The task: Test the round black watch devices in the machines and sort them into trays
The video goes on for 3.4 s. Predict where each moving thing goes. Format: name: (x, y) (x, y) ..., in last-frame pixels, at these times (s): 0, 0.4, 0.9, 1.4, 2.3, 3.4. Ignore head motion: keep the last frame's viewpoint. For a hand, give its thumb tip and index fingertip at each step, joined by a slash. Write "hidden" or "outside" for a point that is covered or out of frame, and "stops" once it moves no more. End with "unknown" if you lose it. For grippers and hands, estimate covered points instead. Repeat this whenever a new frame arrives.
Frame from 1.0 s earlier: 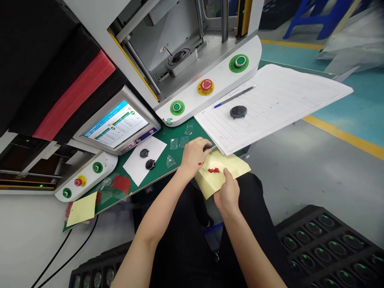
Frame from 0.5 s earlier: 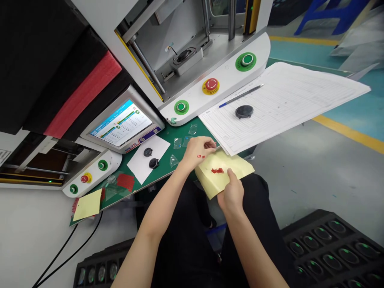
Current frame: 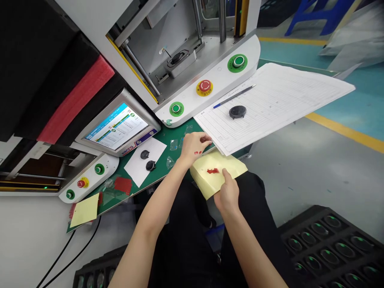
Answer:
pale yellow cloth: (218, 172) (218, 172) (222, 172) (221, 174) (217, 181) (205, 279)
clump of small red stickers: (213, 171) (214, 170) (215, 171) (214, 177) (215, 181) hidden
left hand: (210, 142)/(213, 142) (209, 143)/(213, 144) (214, 160)/(214, 159) (212, 173)/(216, 173) (202, 169)/(199, 164) (195, 253)/(202, 241)
right hand: (223, 168)/(219, 165) (223, 168)/(220, 164) (224, 168)/(220, 164) (222, 170)/(218, 169) (221, 175)/(218, 170) (214, 246)/(205, 238)

